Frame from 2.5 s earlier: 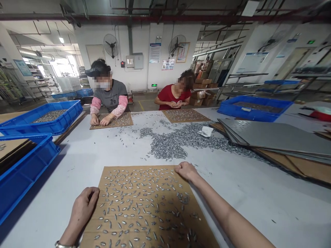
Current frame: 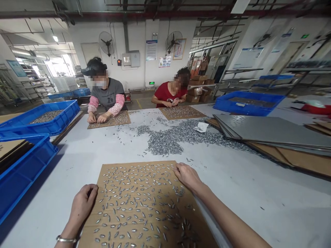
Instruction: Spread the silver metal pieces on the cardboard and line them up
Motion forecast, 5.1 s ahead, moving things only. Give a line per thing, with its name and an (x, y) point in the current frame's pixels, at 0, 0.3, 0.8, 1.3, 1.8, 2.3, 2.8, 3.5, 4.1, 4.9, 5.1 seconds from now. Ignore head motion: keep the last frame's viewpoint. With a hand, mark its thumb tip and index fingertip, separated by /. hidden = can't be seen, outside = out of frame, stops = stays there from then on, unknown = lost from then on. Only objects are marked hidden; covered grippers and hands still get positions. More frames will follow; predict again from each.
left hand: (97, 188)/(97, 191) (97, 188)/(97, 190) (97, 188)/(98, 191) (97, 187)/(98, 190) (97, 188)/(98, 190) (97, 188)/(98, 191) (96, 188)/(97, 191) (153, 180)/(153, 184) (152, 180)/(151, 180) (139, 174)/(141, 176) (132, 175)/(134, 179)
right hand: (176, 169)/(176, 173) (172, 173)/(173, 177) (180, 171)/(180, 177) (180, 177)/(179, 181) (184, 179)/(185, 186) (179, 178)/(180, 184) (171, 178)/(172, 183) (163, 182)/(163, 188) (163, 180)/(162, 185) unknown

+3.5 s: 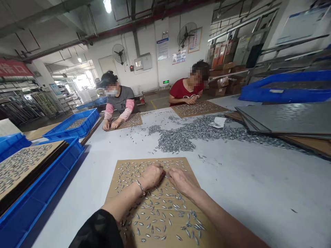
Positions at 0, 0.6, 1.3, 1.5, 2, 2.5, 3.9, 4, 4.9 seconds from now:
left hand: (162, 174)/(162, 178) (161, 173)/(161, 174) (148, 167)/(150, 170) (142, 168)/(144, 172) (146, 170)/(147, 175) (152, 171)/(153, 175) (164, 168)/(165, 170) (166, 167)/(168, 170) (170, 168)/(171, 171)

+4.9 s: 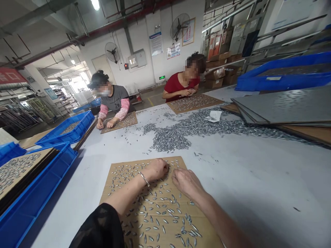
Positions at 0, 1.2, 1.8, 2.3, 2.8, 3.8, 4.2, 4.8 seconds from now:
left hand: (164, 170)/(166, 173) (160, 174)/(162, 176) (163, 181)/(165, 186) (169, 185)/(172, 189) (173, 180)/(175, 184) (161, 178)/(164, 182) (159, 186)/(163, 190) (171, 195)/(172, 200)
right hand: (175, 176)/(175, 180) (178, 178)/(177, 182) (173, 176)/(172, 180) (185, 177)/(185, 182) (187, 177)/(187, 182) (185, 177)/(185, 182) (178, 181)/(179, 187) (182, 182)/(182, 188)

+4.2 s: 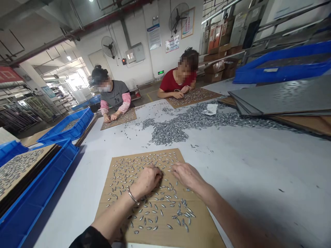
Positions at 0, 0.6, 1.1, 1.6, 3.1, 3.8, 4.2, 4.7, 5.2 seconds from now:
left hand: (157, 176)/(161, 179) (169, 183)/(170, 188) (169, 175)/(170, 179) (155, 170)/(157, 174) (166, 181)/(165, 182) (162, 177)/(163, 182) (135, 197)/(140, 199) (131, 208)/(137, 212) (124, 212)/(130, 212)
right hand: (175, 171)/(176, 177) (179, 172)/(179, 177) (181, 169)/(181, 174) (180, 175)/(181, 180) (177, 182)/(175, 185) (190, 184)/(189, 189) (188, 189)/(189, 193) (185, 178)/(189, 184) (177, 191)/(180, 197)

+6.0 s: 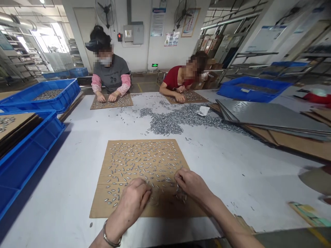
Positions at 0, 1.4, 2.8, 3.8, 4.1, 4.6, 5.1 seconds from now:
right hand: (178, 176)/(179, 182) (168, 164)/(166, 169) (181, 177)/(179, 183) (176, 164)/(176, 171) (169, 158)/(170, 165) (165, 154)/(165, 158) (174, 156)/(172, 160)

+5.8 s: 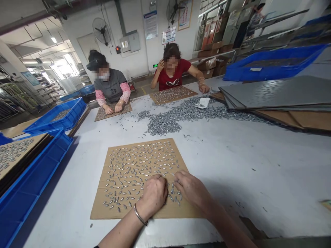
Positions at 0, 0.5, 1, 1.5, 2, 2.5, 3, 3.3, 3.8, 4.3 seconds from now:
left hand: (162, 185)/(165, 189) (165, 176)/(167, 180) (155, 172)/(158, 177) (164, 182)/(167, 188) (165, 179)/(167, 184) (167, 187)/(169, 192) (168, 188)/(169, 191) (163, 184)/(165, 187) (145, 182)/(147, 189) (164, 194)/(167, 199)
right hand: (177, 181)/(176, 185) (180, 170)/(179, 173) (177, 166)/(176, 170) (182, 182)/(181, 189) (185, 182)/(183, 188) (184, 183)/(184, 190) (190, 192)/(191, 200) (192, 195)/(192, 202) (182, 190)/(182, 197) (183, 201)/(184, 207)

